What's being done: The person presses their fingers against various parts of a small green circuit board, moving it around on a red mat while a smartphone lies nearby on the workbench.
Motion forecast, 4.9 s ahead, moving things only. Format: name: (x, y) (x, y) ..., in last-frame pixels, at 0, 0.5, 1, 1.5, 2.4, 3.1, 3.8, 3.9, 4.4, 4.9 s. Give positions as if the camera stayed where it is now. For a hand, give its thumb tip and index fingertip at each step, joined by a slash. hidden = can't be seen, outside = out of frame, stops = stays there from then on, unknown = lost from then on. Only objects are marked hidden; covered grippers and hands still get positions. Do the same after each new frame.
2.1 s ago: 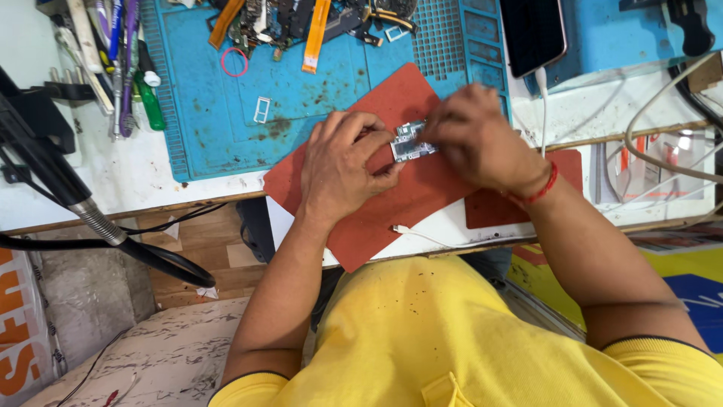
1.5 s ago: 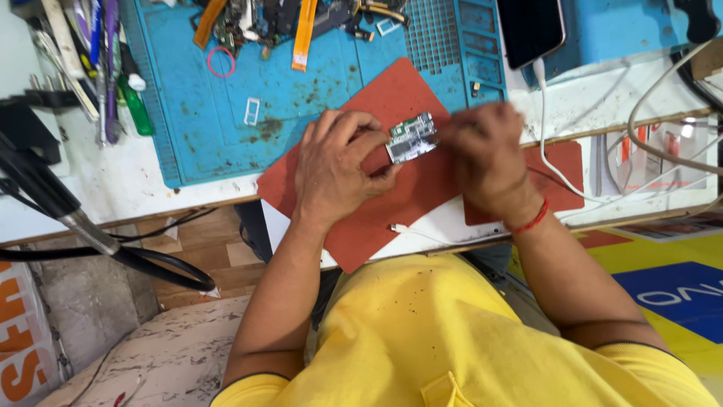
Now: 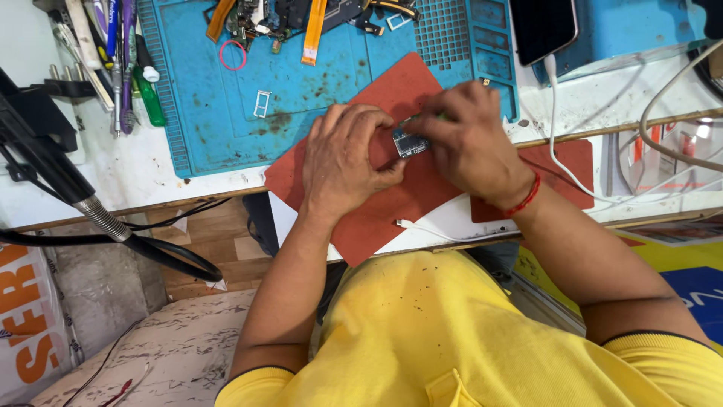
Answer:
small green-handled brush: (435, 116) (433, 110) (435, 115) (460, 113) hidden (463, 107) (441, 115) (437, 115) (453, 115) (470, 115)
left hand: (397, 163)/(383, 122) (398, 162)/(383, 125) (396, 163)/(386, 130) (396, 162)/(387, 133) (393, 163)/(385, 133) (396, 162)/(386, 134) (396, 162)/(385, 131) (397, 162)/(385, 130) (392, 168)/(386, 136) (398, 161)/(393, 133)
right hand: (434, 128)/(405, 121) (439, 131)/(412, 127) (432, 145)/(405, 142) (442, 135)/(416, 130) (461, 147)/(435, 139) (449, 129)/(427, 126) (433, 133)/(406, 127) (434, 139)/(407, 132) (445, 140)/(427, 123) (451, 147)/(434, 133)

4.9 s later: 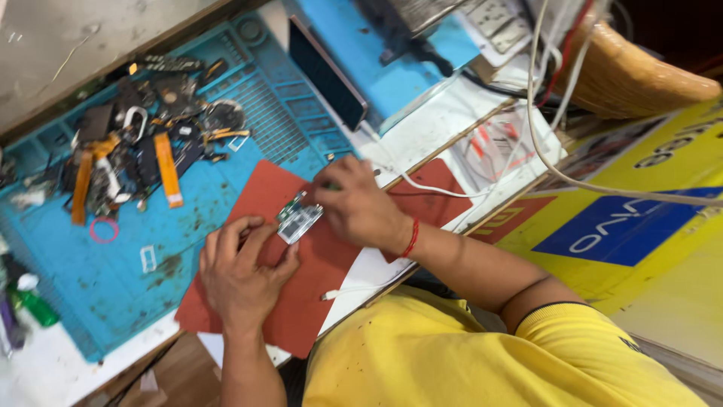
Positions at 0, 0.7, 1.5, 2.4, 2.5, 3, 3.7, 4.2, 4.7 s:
small green circuit board: (298, 217) (287, 215) (287, 217) (290, 217) (289, 217) (290, 217) (284, 224) (288, 218) (289, 218)
small green-handled brush: (328, 187) (318, 215) hidden (321, 204) (320, 204) (313, 203) (302, 202) (309, 216) (315, 231)
right hand: (327, 217)/(306, 213) (320, 216)/(295, 223) (318, 207)/(289, 216) (328, 208)/(303, 218) (324, 196)/(302, 208) (327, 193)/(306, 204) (306, 214)/(282, 222) (318, 204)/(294, 212) (320, 225)/(289, 229)

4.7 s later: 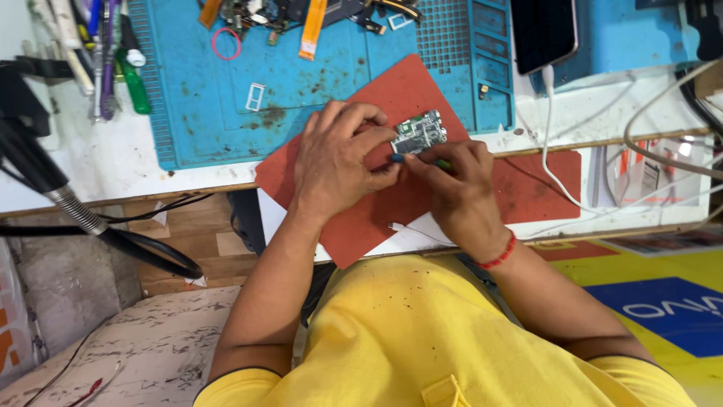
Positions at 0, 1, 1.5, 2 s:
small green-handled brush: (436, 163) (487, 138) (477, 138) hidden
right hand: (443, 159)/(413, 146) (471, 155)/(447, 147) (460, 154)/(434, 140) (456, 146)/(429, 138)

